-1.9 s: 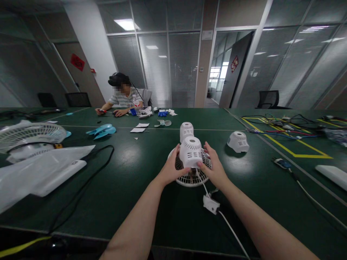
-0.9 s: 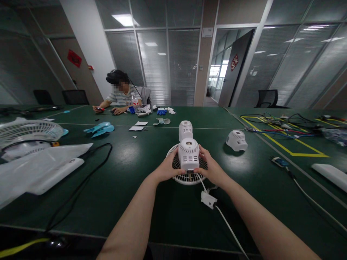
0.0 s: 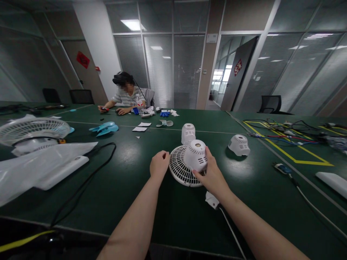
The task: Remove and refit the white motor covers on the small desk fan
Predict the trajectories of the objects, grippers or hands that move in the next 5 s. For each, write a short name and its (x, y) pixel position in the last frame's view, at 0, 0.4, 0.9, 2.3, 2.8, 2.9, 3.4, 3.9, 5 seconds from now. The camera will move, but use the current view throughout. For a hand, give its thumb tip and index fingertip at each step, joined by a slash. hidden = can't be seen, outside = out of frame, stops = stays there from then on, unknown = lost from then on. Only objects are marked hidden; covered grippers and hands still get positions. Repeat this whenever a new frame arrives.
small white desk fan with grille and motor: (188, 167) (205, 170) (271, 182) hidden (219, 169) (209, 168) (188, 166) stops
white vented motor cover: (196, 156) (214, 157) (285, 171) (241, 139) stops
left hand: (168, 153)/(170, 157) (167, 155)/(169, 159) (169, 157)/(170, 160) (170, 157)/(171, 161) (172, 159)/(173, 161) (173, 159)/(173, 161) (170, 153)/(169, 154) stops
right hand: (195, 171)/(207, 147) (217, 171)/(227, 146) (285, 182)/(311, 164) unknown

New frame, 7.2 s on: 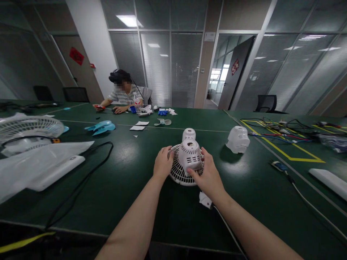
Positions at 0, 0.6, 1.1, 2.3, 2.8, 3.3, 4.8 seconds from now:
small white desk fan with grille and motor: (186, 167) (206, 169) (254, 175) (254, 172) (193, 166) (187, 163) (188, 172)
white vented motor cover: (190, 157) (216, 156) (268, 163) (241, 129) stops
white vented motor cover: (189, 135) (189, 135) (189, 135) (189, 135) (189, 135) (187, 135) (189, 154)
left hand: (173, 152)/(173, 147) (169, 154)/(171, 152) (172, 158)/(174, 157) (172, 159)/(174, 156) (175, 155)/(175, 151) (171, 152)/(170, 149) (188, 168)/(181, 144)
right hand: (190, 169)/(202, 147) (218, 171)/(228, 147) (268, 172)/(288, 156) (274, 175)/(269, 165) (204, 173)/(203, 157) (190, 139)/(192, 128) (194, 166)/(197, 145)

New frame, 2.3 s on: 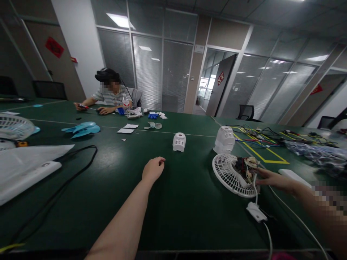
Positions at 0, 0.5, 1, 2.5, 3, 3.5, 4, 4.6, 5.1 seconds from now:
small white desk fan with grille and motor: (237, 173) (184, 170) (178, 167) (180, 175) (180, 175) (179, 172) (177, 170) (216, 172) (240, 170)
white vented motor cover: (179, 142) (179, 142) (179, 139) (181, 158) (181, 158) (181, 159) (186, 157) (232, 162) (259, 154)
left hand: (163, 162)/(165, 160) (166, 158)/(167, 155) (163, 155)/(162, 153) (179, 171)/(173, 148) (179, 173)/(173, 150) (163, 156)/(165, 156) (156, 155)/(159, 158) (157, 157)/(159, 159) (158, 158)/(159, 160)
right hand: (253, 175)/(249, 167) (195, 176)/(194, 160) (181, 143)/(183, 133) (186, 170)/(188, 149) (187, 171)/(188, 150) (195, 161)/(198, 148) (186, 170)/(195, 147) (227, 172)/(242, 154) (253, 161)/(271, 147)

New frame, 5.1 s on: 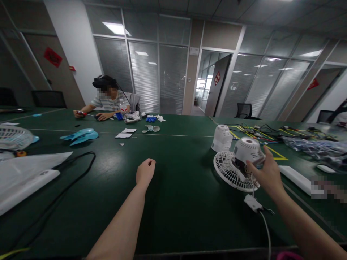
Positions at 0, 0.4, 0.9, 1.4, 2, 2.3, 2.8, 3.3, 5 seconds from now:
white vented motor cover: (222, 141) (222, 141) (222, 141) (204, 138) (194, 138) stops
white vented motor cover: (222, 134) (222, 134) (222, 134) (202, 132) (187, 136) stops
white vented motor cover: (248, 152) (228, 120) (220, 127) (197, 125) (164, 127) (164, 127) (164, 127) (156, 126) (144, 139)
white vented motor cover: (220, 147) (220, 147) (220, 147) (204, 146) (199, 140) stops
left hand: (154, 161)/(156, 163) (153, 160)/(156, 162) (154, 161)/(155, 162) (155, 161)/(156, 162) (155, 161)/(156, 162) (155, 161)/(157, 163) (156, 161)/(158, 164) (156, 159)/(158, 163) (154, 153)/(133, 151)
right hand: (247, 159)/(264, 145) (226, 131)/(239, 118) (218, 137)/(230, 129) (204, 139)/(210, 134) (194, 144)/(194, 140) (194, 146)/(194, 140) (176, 142)/(175, 135) (168, 139)/(171, 134) (182, 134)/(187, 127)

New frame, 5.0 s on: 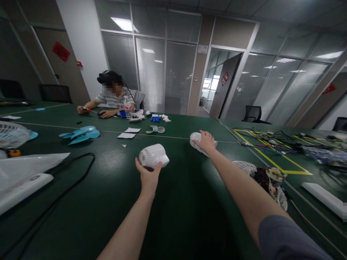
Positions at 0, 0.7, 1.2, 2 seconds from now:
white vented motor cover: (203, 144) (191, 144) (188, 148) (187, 149)
white vented motor cover: (196, 140) (190, 134) (189, 138) (187, 140)
white vented motor cover: (153, 156) (152, 158) (161, 156) (203, 145)
white vented motor cover: (210, 147) (192, 154) (188, 158) (185, 159)
right hand: (192, 140)/(198, 132) (190, 145)/(200, 132) (184, 166)/(192, 144) (183, 138)/(197, 125)

